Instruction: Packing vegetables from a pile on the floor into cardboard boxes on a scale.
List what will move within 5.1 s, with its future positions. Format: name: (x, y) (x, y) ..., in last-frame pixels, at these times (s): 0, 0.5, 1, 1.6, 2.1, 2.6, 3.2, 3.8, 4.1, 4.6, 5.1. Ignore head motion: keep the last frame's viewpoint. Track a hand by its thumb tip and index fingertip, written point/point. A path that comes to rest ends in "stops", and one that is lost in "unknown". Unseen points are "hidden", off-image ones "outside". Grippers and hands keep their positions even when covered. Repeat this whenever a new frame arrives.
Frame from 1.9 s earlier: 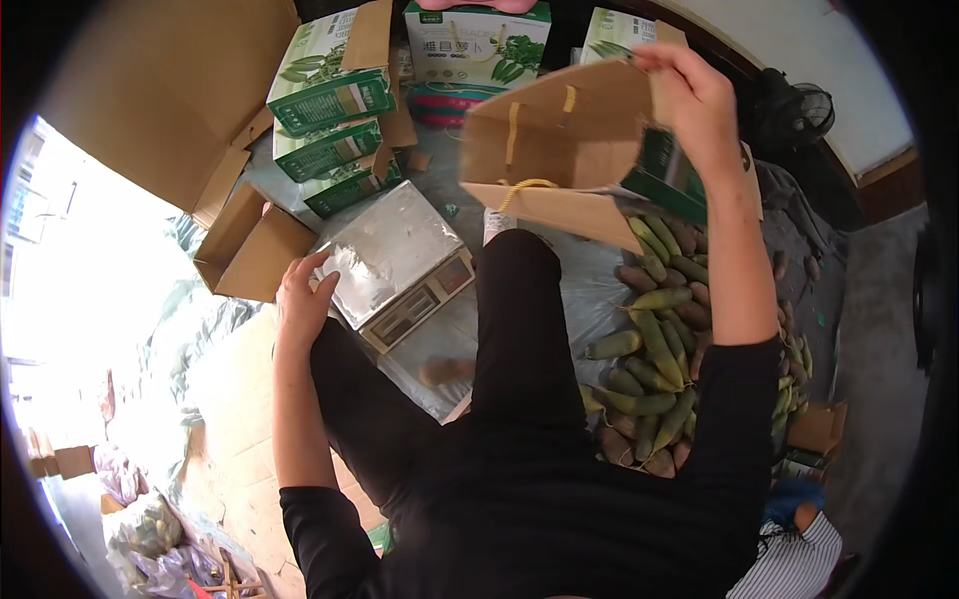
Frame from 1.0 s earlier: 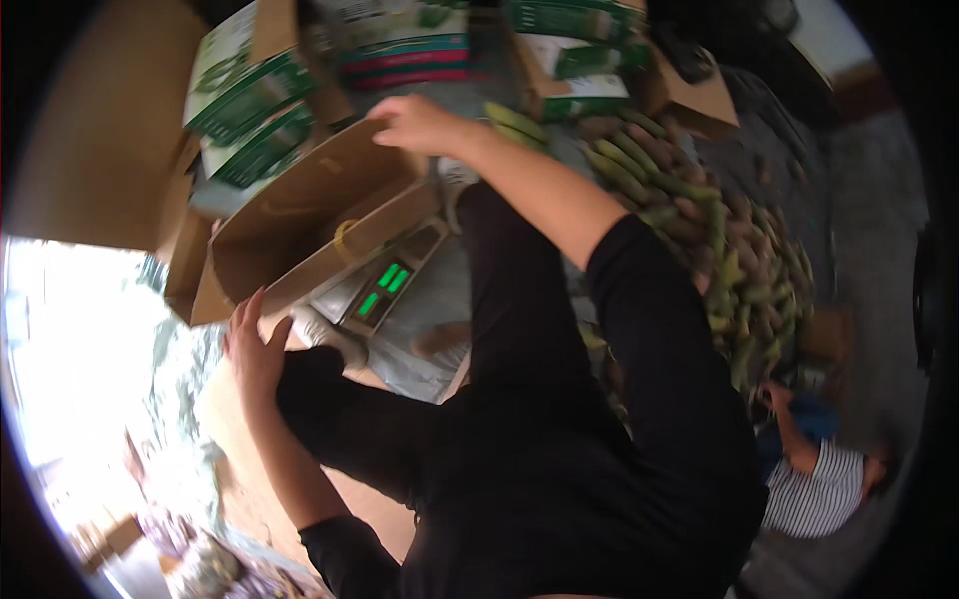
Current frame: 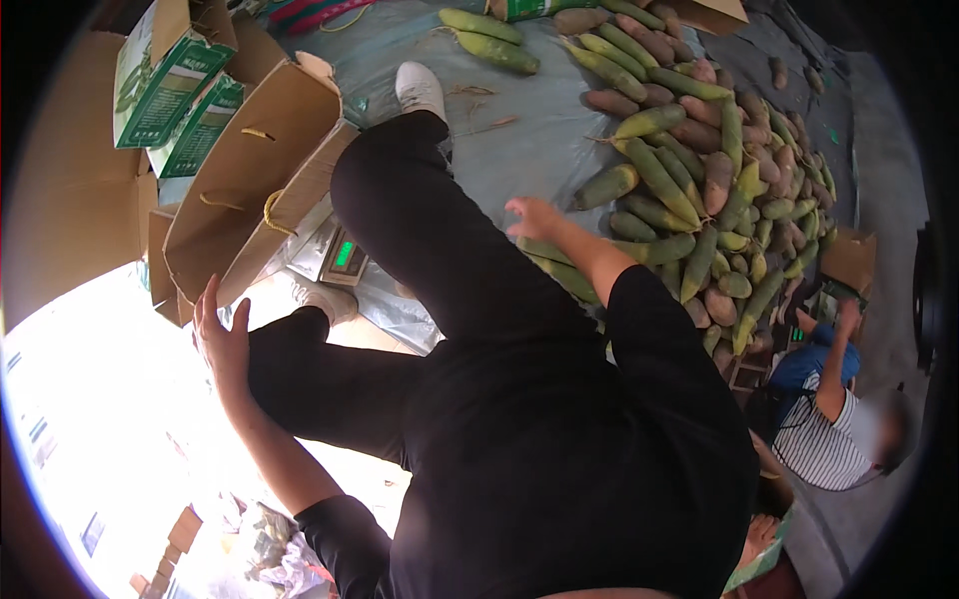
brown radish: hidden hidden hidden hidden hidden (537, 111) (251, 110) (286, 201) stops
left hand: (241, 304)/(214, 277) (251, 306)/(219, 277) (251, 314)/(216, 281) (253, 313)/(218, 280) (251, 303)/(217, 272) (254, 292)/(223, 261) (270, 270)/(272, 262) (280, 280)/(279, 277) (274, 276)/(274, 267) (269, 282)/(264, 269) (269, 279)/(259, 271)
right hand: (510, 231)/(506, 208) (477, 237)/(463, 231) (471, 230)/(464, 224) (475, 239)/(474, 234) (513, 225)/(518, 224) (573, 124)/(572, 121) (279, 66)/(291, 66) (276, 204)/(278, 197) (320, 173)/(308, 177) (290, 81)/(285, 58) (575, 169)/(577, 155)

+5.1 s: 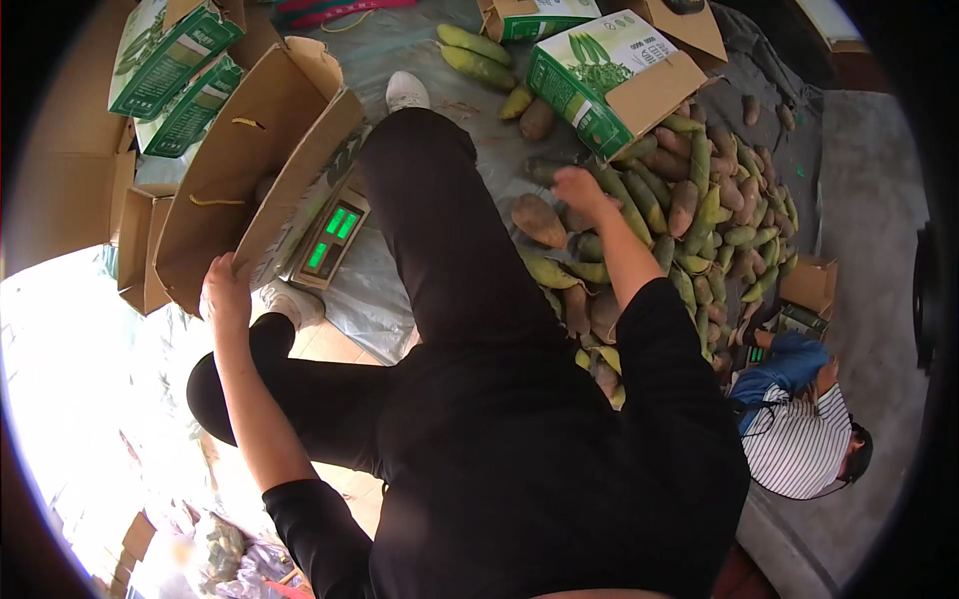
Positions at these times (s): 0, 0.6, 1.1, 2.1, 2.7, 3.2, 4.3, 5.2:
brown radish: (538, 220) (536, 212) (460, 210) (228, 229) hidden hidden (260, 231) (260, 231)
brown radish: (577, 219) (577, 219) (577, 219) (577, 219) (577, 219) (577, 219) (571, 220) (259, 59)
left hand: (246, 267)/(237, 258) (255, 271)/(251, 266) (259, 270)/(256, 263) (260, 272)/(262, 264) (249, 270)/(246, 262) (251, 265)/(239, 256) (254, 271)/(249, 266) (255, 264)/(257, 258)
right hand: (552, 190)/(554, 177) (533, 237)/(549, 196) (519, 202)/(547, 179) (257, 239)/(229, 195) (262, 139)/(253, 117) (561, 190)/(558, 176) (586, 214)/(606, 198) (346, 17)/outside

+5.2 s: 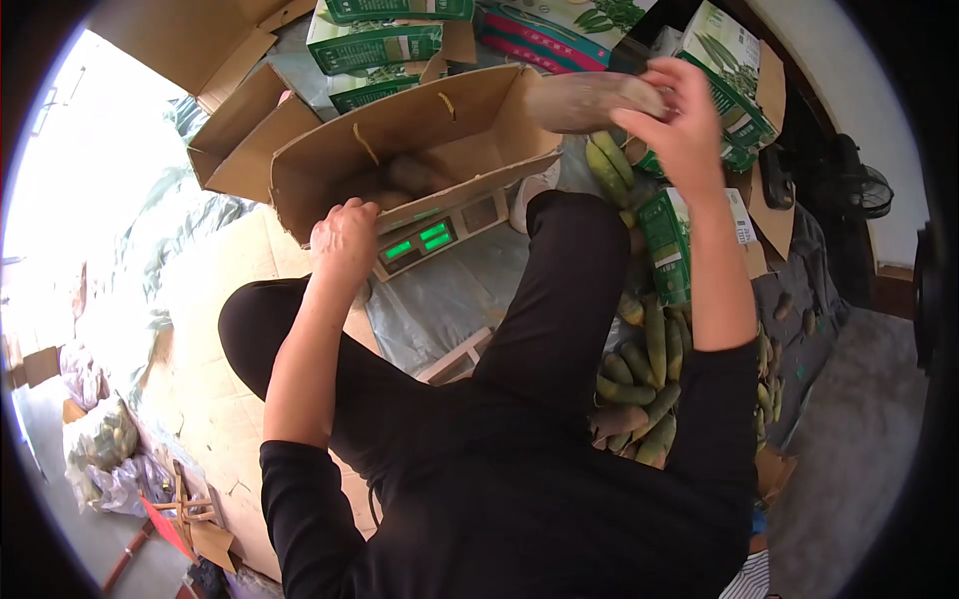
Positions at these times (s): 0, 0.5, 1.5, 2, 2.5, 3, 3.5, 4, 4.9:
brown radish: (587, 102) (464, 146) hidden hidden hidden (469, 152) stops
brown radish: (617, 421) (617, 421) (617, 421) (617, 421) (610, 423) (607, 414) (682, 286) (468, 115) (386, 167)
left hand: (367, 226)/(370, 222) (374, 228)/(372, 221) (358, 219)/(353, 203) (352, 216)/(348, 203) (363, 221)/(361, 205) (371, 227)/(371, 220) (370, 245)/(376, 234) (375, 235)/(381, 224) (360, 219)/(361, 200)
right hand: (622, 111)/(652, 66) (486, 129)/(495, 104) (591, 362)/(597, 357) (636, 392)/(638, 387) (630, 412)/(634, 419) (629, 402)/(635, 407) (676, 289)/(705, 282) (476, 105)/(500, 70) (624, 284)/(626, 282)

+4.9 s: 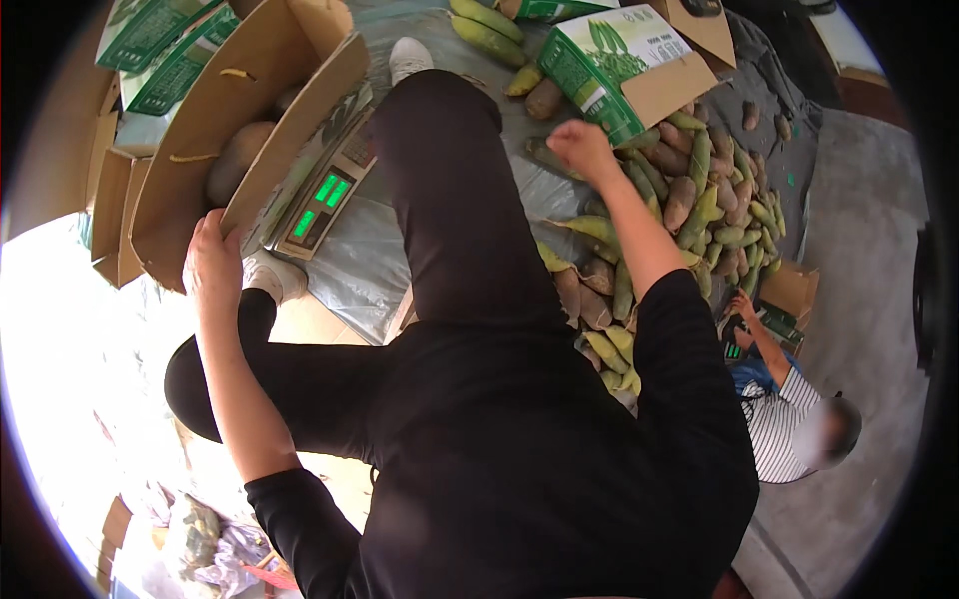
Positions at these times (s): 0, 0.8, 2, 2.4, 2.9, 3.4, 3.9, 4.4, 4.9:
green radish with long root: (590, 229) (560, 259) (562, 74) outside (281, 91) stops
large green radish: (551, 258) (551, 258) (551, 258) (551, 258) (551, 258) (551, 258) (544, 220) hidden hidden
left hand: (230, 231)/(223, 214) (177, 268)/(154, 241) (199, 266)/(148, 235) (199, 264)/(150, 237) (198, 262)/(152, 233) (187, 259)/(149, 234) (178, 258)/(143, 236) (200, 259)/(153, 225) (207, 262)/(153, 225)
right hand: (552, 145)/(554, 142) (562, 231)/(560, 221) (632, 57)/(619, 78) outside (250, 59)/(252, 52) (517, 65)/(505, 62) (519, 187)/(521, 176) (516, 201)/(515, 179) (526, 202)/(528, 188)

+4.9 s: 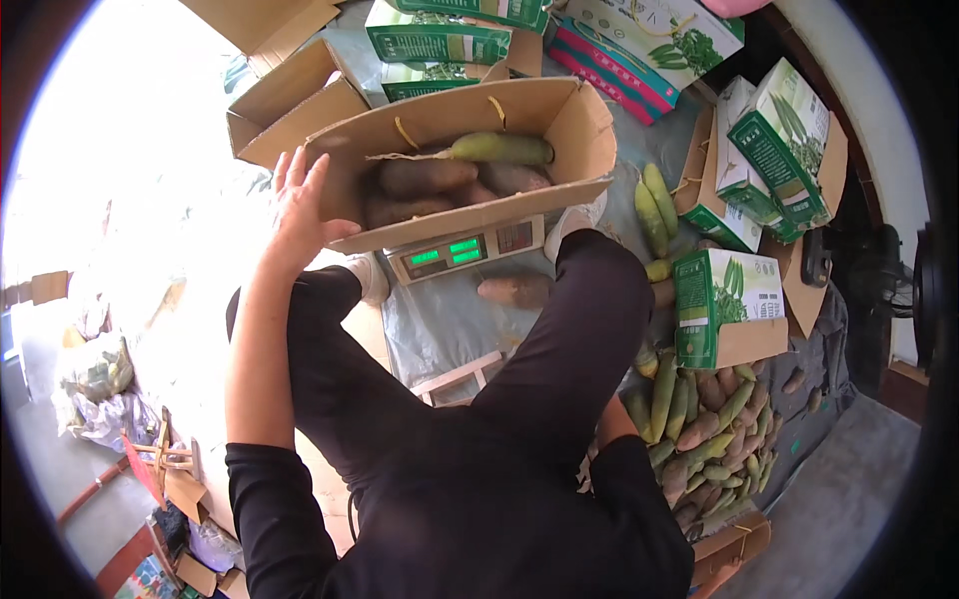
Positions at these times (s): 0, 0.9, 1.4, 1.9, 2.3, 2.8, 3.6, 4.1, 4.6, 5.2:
large green radish: hidden (678, 158) (502, 195) stops
brown radish: (515, 289) (515, 289) (515, 289) (515, 289) (508, 288) (508, 295) (654, 332) (676, 148) (469, 182) (469, 182)
left hand: (345, 232)/(324, 157) (347, 237)/(323, 163) (339, 224)/(318, 156) (333, 208)/(315, 147) (335, 233)/(311, 155) (336, 244)/(315, 159) (348, 220)/(321, 148) (347, 213)/(318, 146) (345, 209)/(317, 144) unknown
right hand: (587, 361)/(594, 350) (774, 202)/(799, 161) (676, 244)/(683, 229) (610, 336)/(611, 321) (598, 310)/(599, 294) (592, 293)/(593, 278) (605, 355)/(612, 340) (669, 223)/(701, 164) (515, 141)/(507, 92) (598, 121)/(607, 97)

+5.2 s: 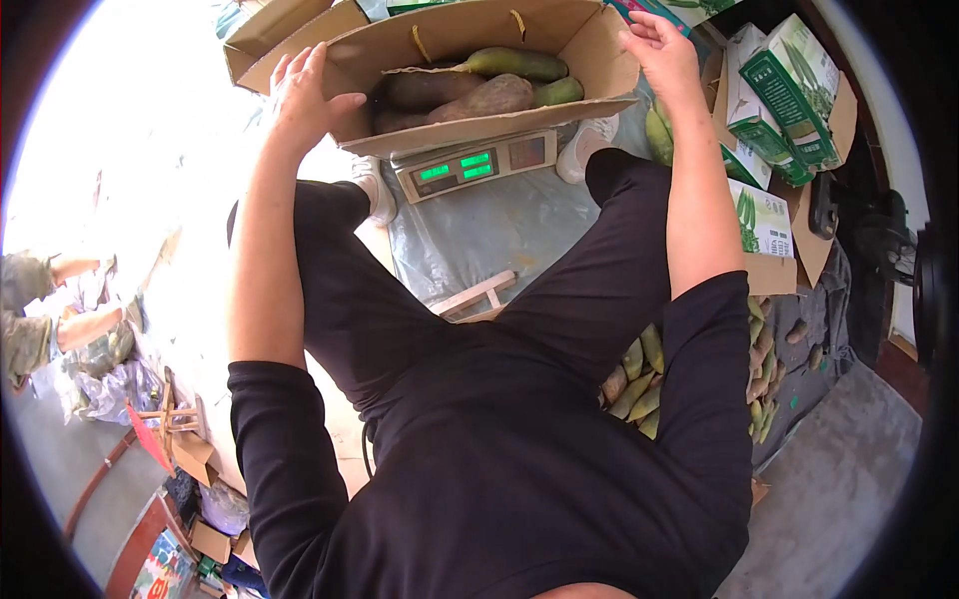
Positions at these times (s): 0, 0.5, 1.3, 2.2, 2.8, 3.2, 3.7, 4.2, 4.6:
cardboard box with yellow rope handles: (479, 78) (479, 78) (480, 74) (405, 65) (271, 309) (332, 343) (299, 368) (310, 361) (306, 381)
right hand: (623, 34)/(631, 15) (624, 36)/(635, 18) (621, 72)/(633, 82) (563, 20)/(577, 21) (295, 210)/(306, 195) (269, 219)/(278, 206) (621, 68)/(622, 71) (629, 112)/(629, 113) (616, 110)/(615, 110)

